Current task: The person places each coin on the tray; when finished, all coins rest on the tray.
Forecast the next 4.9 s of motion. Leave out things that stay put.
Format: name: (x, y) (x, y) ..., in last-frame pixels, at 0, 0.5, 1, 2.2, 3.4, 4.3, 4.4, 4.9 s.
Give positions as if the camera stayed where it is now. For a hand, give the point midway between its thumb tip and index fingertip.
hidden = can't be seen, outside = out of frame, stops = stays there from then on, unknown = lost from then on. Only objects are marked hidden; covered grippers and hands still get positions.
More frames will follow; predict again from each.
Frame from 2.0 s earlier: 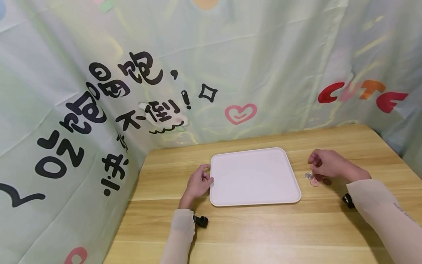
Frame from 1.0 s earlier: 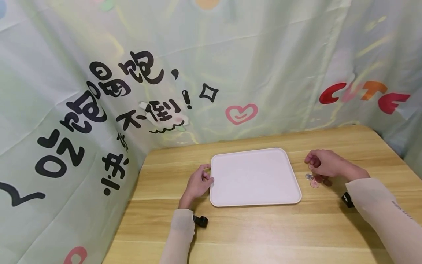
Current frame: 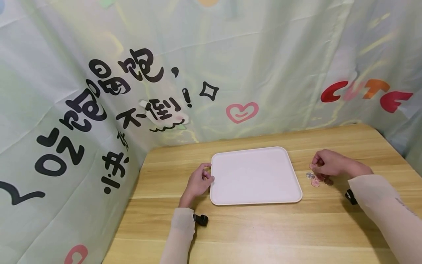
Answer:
pink copper coin: (313, 166) (313, 168) (308, 168) (272, 159) (239, 166) stops
right hand: (318, 169) (318, 171) (312, 171) (276, 159) (243, 165) (245, 160) (245, 161) (248, 157)

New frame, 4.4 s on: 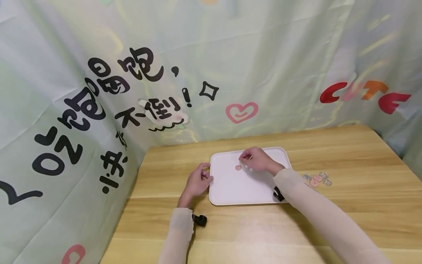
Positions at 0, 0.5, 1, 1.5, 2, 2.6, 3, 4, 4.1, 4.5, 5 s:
right hand: (244, 161) (247, 157) (259, 159) (275, 160) (287, 162) (300, 168) (303, 173) (307, 177) stops

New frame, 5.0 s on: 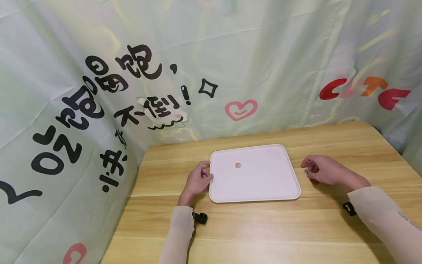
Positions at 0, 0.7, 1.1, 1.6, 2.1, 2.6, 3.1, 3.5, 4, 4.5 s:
silver coin: (307, 172) (305, 172) (303, 172) (303, 171) (300, 171) (298, 171) (304, 172) stops
right hand: (309, 173) (309, 176) (306, 174) (306, 174) (307, 174) (300, 173) (308, 175) stops

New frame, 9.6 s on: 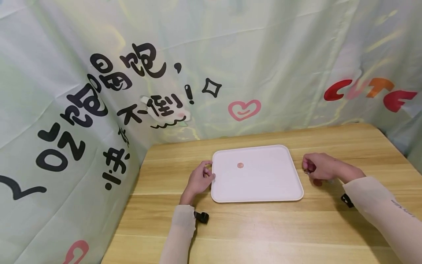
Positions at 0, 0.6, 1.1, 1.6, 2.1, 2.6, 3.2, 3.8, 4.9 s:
pink copper coin: hidden hidden (320, 178) (320, 176) (321, 176) (321, 176) (308, 168) (277, 162) (249, 161)
right hand: (313, 173) (314, 174) (320, 177) (323, 177) (323, 177) (327, 178) (312, 169) (280, 163) (252, 162)

